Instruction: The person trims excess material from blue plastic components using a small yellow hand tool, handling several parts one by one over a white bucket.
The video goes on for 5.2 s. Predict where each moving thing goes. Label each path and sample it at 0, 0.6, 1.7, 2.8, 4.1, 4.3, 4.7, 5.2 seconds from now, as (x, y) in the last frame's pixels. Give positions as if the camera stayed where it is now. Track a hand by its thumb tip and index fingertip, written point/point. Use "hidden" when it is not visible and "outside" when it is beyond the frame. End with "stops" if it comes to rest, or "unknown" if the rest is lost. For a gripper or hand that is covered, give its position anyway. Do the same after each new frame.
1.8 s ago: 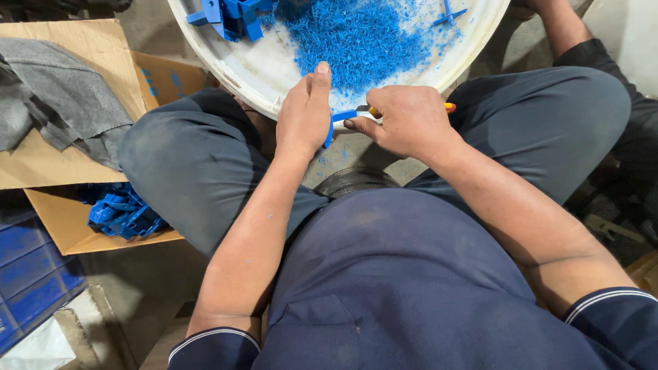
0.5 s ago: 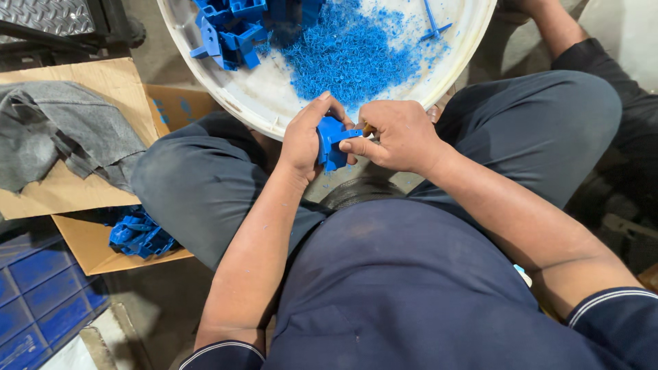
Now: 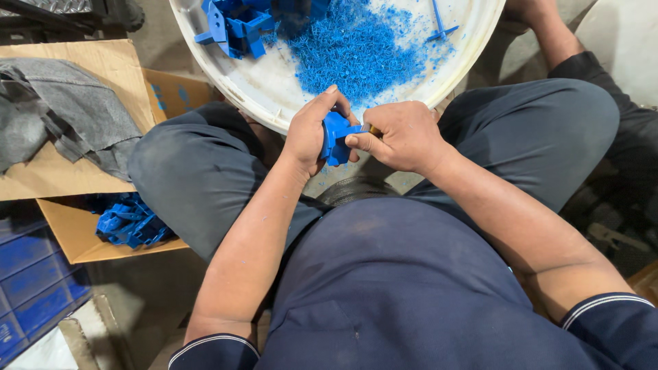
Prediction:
small yellow trimming knife: (371, 129) (394, 85) (455, 79) (397, 52) (257, 149) (235, 164) (355, 45) (352, 50)
blue plastic component: (337, 138) (231, 143) hidden hidden hidden hidden hidden hidden
blue plastic component: hidden hidden hidden (340, 62) (292, 54) (328, 63) (332, 63) (333, 69)
left hand: (329, 88)/(344, 112) (187, 115)/(214, 112) outside (323, 63)/(319, 28) (286, 29)/(285, 23) (304, 11)/(309, 23) (317, 3)/(326, 12) (327, 11)/(329, 15)
right hand: (346, 141)/(376, 138) (384, 85)/(382, 84) (382, 76)/(366, 71) (382, 56)/(377, 44) (327, 40)/(318, 27) (347, 54)/(335, 32) (321, 100)/(349, 44) (320, 105)/(351, 53)

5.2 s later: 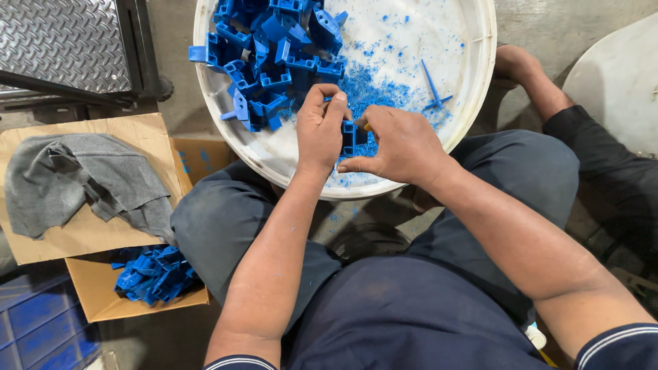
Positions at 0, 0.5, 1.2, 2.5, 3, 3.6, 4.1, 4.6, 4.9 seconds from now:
small yellow trimming knife: (365, 126) (366, 137) (402, 126) (336, 115) (356, 119) (378, 123) stops
blue plastic component: (349, 138) (348, 137) (298, 129) (301, 136) (336, 131) (356, 135) stops
left hand: (342, 94)/(343, 96) (341, 95)/(342, 98) (291, 92)/(288, 92) (280, 97)/(301, 109) (324, 116)/(331, 116) (349, 104)/(351, 119) stops
right hand: (340, 173)/(364, 127) (338, 166)/(375, 145) (316, 155)/(320, 111) (320, 136)/(323, 117) (336, 153)/(356, 119) (349, 154)/(381, 131) stops

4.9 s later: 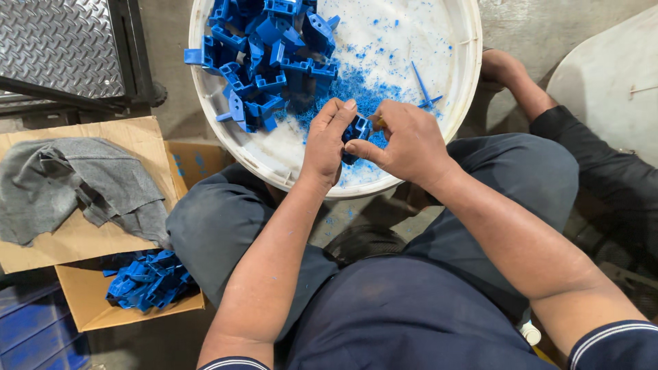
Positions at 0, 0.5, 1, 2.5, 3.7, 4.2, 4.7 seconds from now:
small yellow trimming knife: (378, 122) (375, 123) (375, 124) (373, 132) (369, 130) (369, 133) (369, 125)
left hand: (349, 104)/(347, 122) (350, 105)/(348, 121) (350, 106)/(348, 122) (354, 105)/(348, 126) (336, 103)/(341, 123) (335, 102)/(337, 124) (343, 116)/(337, 112)
right hand: (347, 151)/(381, 128) (346, 152)/(379, 128) (346, 152)/(380, 130) (347, 152)/(377, 139) (348, 146)/(375, 134) (346, 145)/(375, 143) (345, 147)/(372, 136)

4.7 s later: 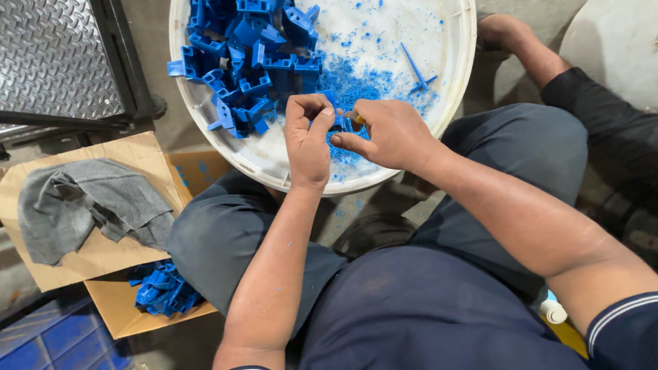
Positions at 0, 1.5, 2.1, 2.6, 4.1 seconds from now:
blue plastic component: (337, 117) (337, 118) (338, 130) (336, 132) (333, 127)
left hand: (329, 111)/(322, 107) (330, 105)/(326, 105) (327, 100)/(328, 117) (324, 100)/(326, 117) (323, 96)/(323, 115)
right hand: (333, 142)/(362, 127) (334, 137)/(367, 133) (335, 166)/(358, 121) (334, 170)/(358, 125) (327, 163)/(356, 131)

